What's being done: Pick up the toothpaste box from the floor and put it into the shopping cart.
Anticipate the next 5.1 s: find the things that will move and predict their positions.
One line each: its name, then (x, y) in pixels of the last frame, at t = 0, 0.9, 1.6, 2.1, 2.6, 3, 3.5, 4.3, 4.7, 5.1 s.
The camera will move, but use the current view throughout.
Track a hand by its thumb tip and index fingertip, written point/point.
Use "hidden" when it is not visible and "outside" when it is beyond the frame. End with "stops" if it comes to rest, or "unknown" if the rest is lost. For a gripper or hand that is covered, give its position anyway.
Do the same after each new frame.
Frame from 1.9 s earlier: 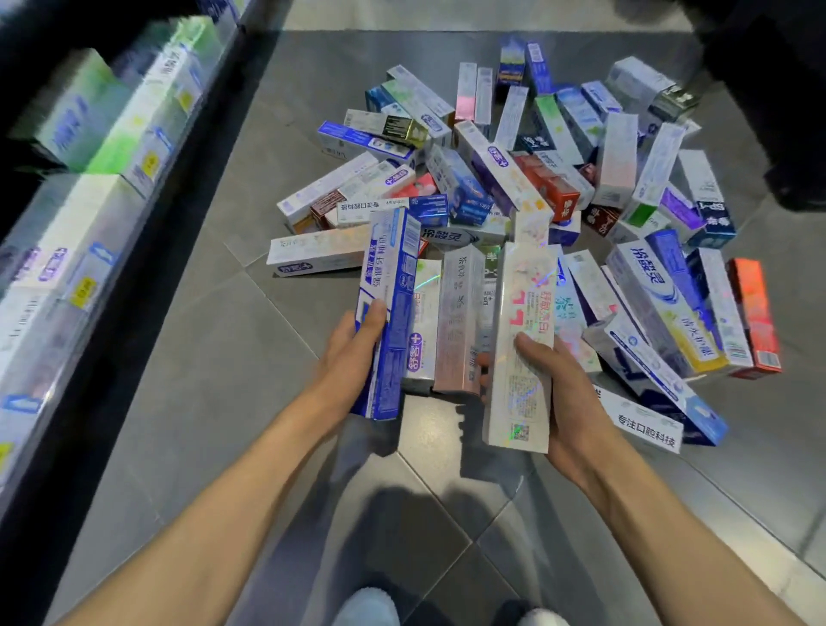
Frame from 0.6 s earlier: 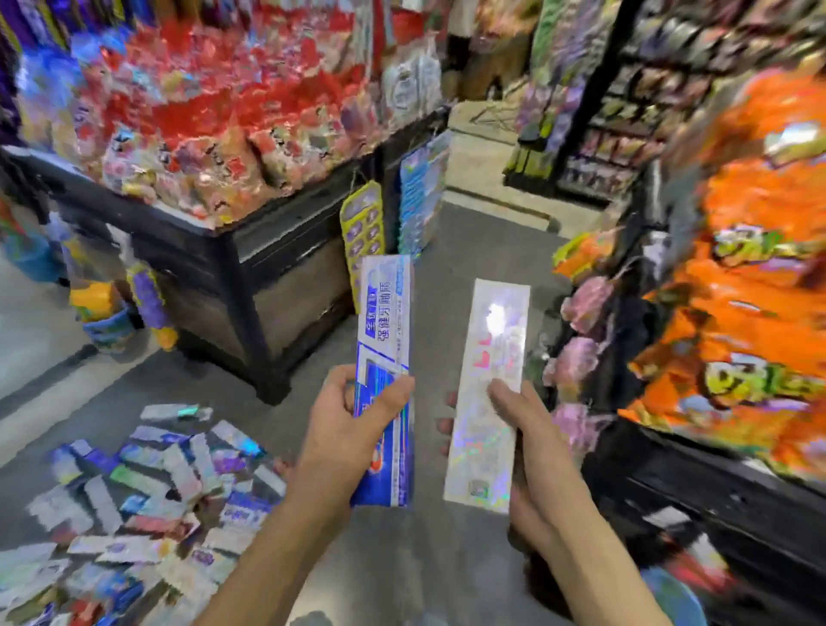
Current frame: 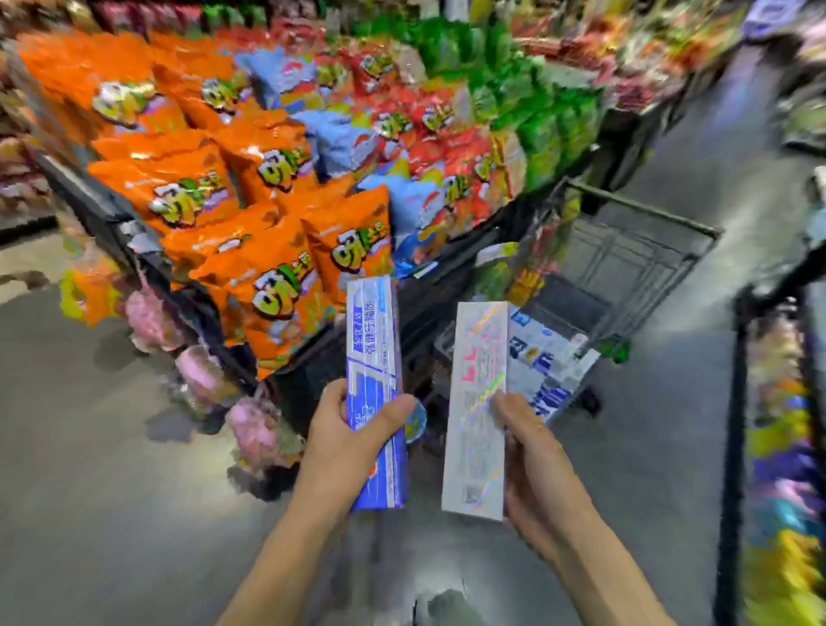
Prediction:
blue and white Crest toothpaste box: (374, 390) (564, 322) (539, 307) (530, 340) (539, 350) (540, 348) (541, 345) (541, 345) hidden hidden
white holographic toothpaste box with purple side: (478, 408) (657, 320) (584, 284) (560, 319) (561, 327) (561, 331) (561, 331) (561, 331) hidden hidden
left hand: (419, 405)/(383, 391) (601, 323)/(583, 311) (550, 302)/(543, 293) (541, 337)/(531, 330) (549, 344)/(538, 337) (552, 345)/(535, 329) (552, 345)/(549, 329) (546, 292)/(533, 283) (454, 284)/(411, 277) outside
right hand: (490, 402)/(465, 391) (649, 332)/(631, 331) (568, 300)/(581, 303) (550, 334)/(564, 336) (555, 344)/(563, 344) (573, 354)/(582, 353) (573, 359)/(583, 362) (571, 309)/(577, 309) (468, 286)/(455, 266) (283, 596)/(243, 557)

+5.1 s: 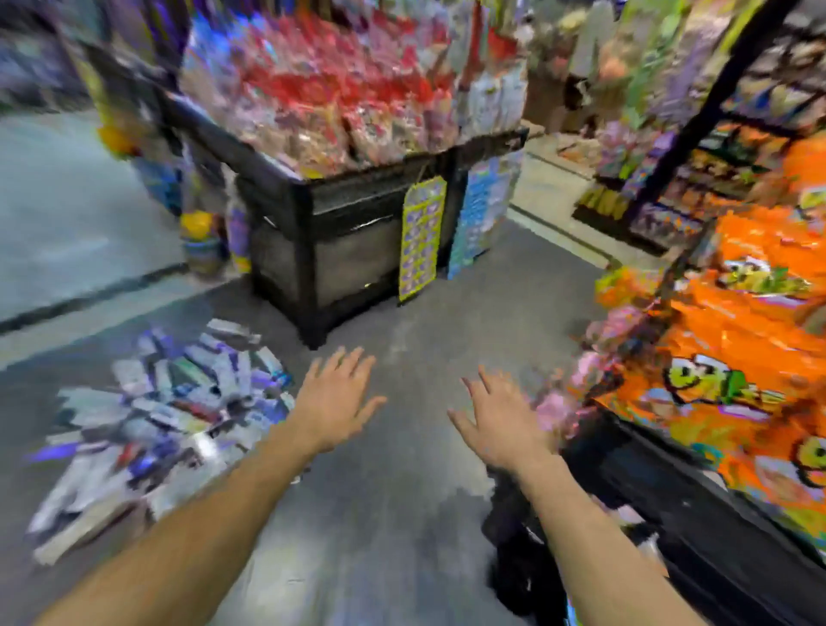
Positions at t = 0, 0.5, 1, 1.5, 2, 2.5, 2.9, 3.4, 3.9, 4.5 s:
white toothpaste box with green fruit and purple logo: hidden (170, 524) (170, 524) (170, 524) (170, 524) (168, 518) (163, 521) (145, 504) (105, 420) (100, 259)
silver and pink tea toothpaste box: hidden (189, 505) (189, 505) (189, 505) (189, 505) (187, 506) (191, 496) (183, 480) (162, 390) (171, 238)
left hand: (385, 398)/(368, 368) (106, 396)/(83, 379) (128, 422)/(112, 426) (159, 512)/(142, 502) (163, 514)/(144, 504) (178, 516)/(152, 510) (169, 518)/(150, 514) (162, 495)/(147, 495) (118, 401)/(105, 403) (118, 238)/(98, 236)
right hand: (448, 414)/(468, 391) (175, 359)/(198, 336) (177, 418)/(177, 398) (189, 494)/(190, 473) (186, 500)/(192, 481) (180, 511)/(194, 500) (185, 499)/(193, 497) (180, 471)/(169, 478) (154, 378)/(144, 396) (151, 207)/(167, 252)

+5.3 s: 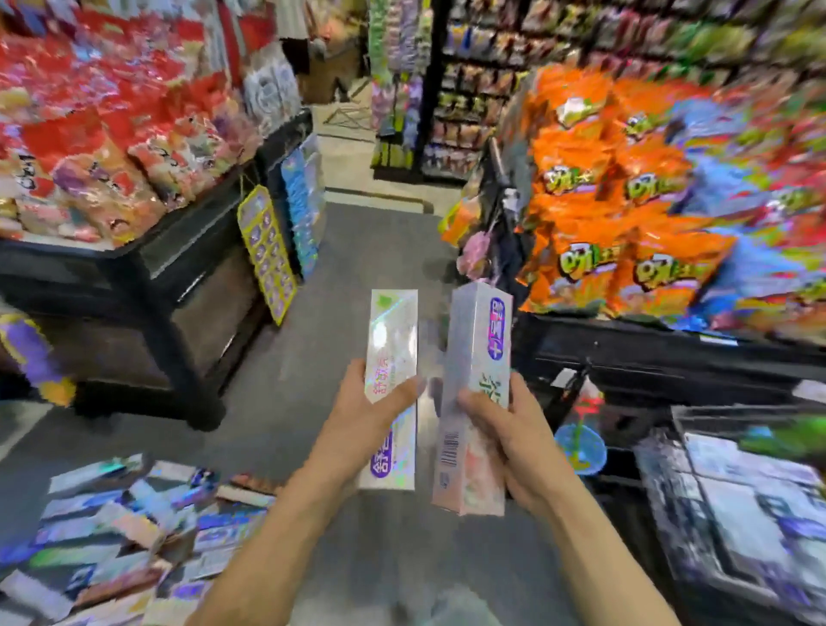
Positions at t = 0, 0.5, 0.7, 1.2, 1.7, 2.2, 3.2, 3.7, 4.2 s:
white toothpaste box with green fruit and purple logo: (391, 390) (766, 425) outside outside outside (813, 479) (802, 492) outside hidden
silver and pink tea toothpaste box: (474, 398) outside outside outside outside outside (821, 510) outside hidden
left hand: (420, 381)/(400, 369) outside/(777, 410) outside outside outside (819, 488)/(815, 474) (806, 493)/(805, 478) (824, 495)/outside outside
right hand: (459, 402)/(464, 372) outside outside outside outside outside (821, 505)/outside outside outside

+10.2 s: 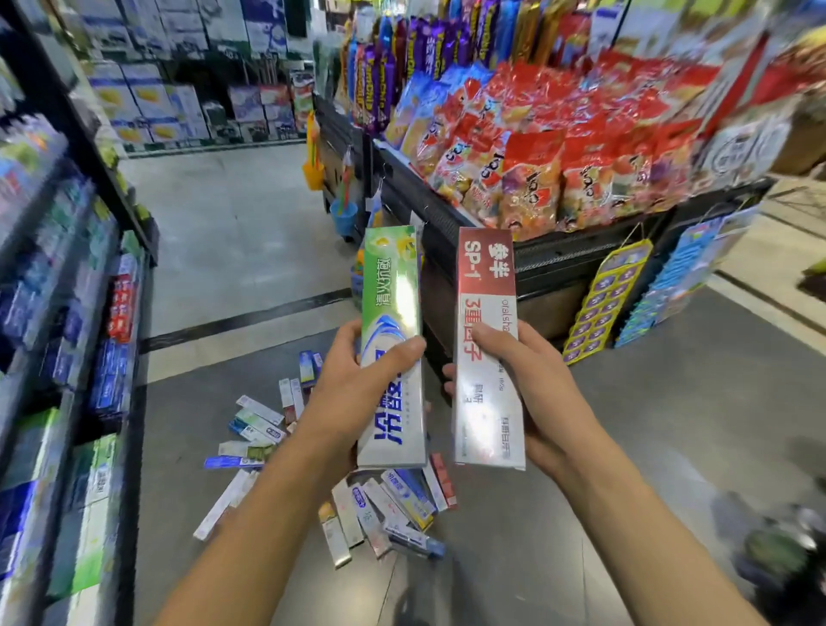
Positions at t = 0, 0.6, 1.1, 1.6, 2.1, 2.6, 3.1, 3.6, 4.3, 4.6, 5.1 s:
green and white toothpaste box with blue lettering: (391, 346) (605, 359) outside hidden hidden hidden hidden hidden hidden hidden hidden
dark red and white SP-1 toothpaste box: (488, 348) (726, 442) hidden hidden hidden hidden hidden hidden hidden hidden hidden
left hand: (421, 345)/(395, 328) (649, 379)/(621, 340) outside unknown
right hand: (470, 334)/(467, 326) (723, 410)/(708, 391) unknown

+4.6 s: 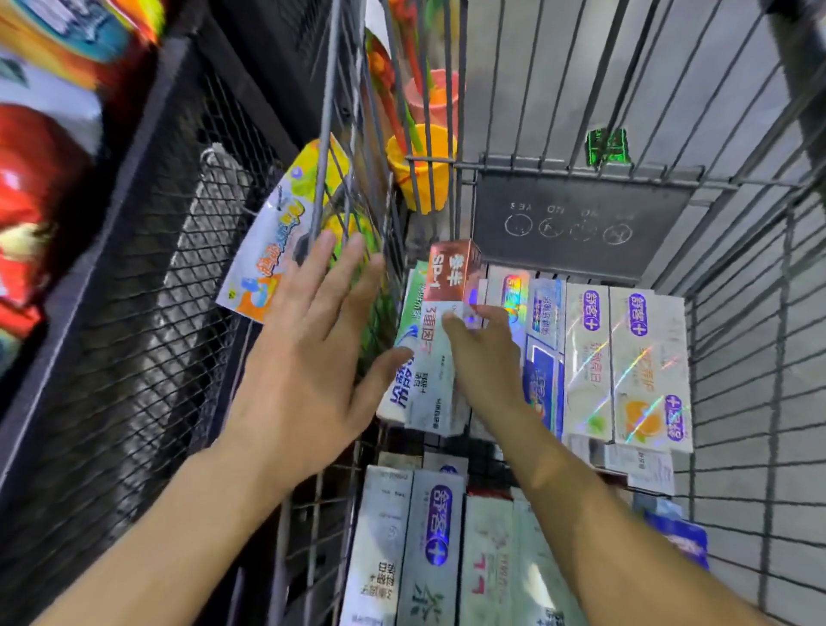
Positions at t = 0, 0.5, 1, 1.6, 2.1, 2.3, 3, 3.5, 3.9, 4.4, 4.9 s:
dark red and white SP-1 toothpaste box: (440, 338) (414, 331) (411, 332) (411, 332) hidden hidden hidden hidden hidden hidden hidden
right hand: (451, 313)/(467, 309) (422, 304)/(436, 323) (516, 357)/(547, 306) unknown

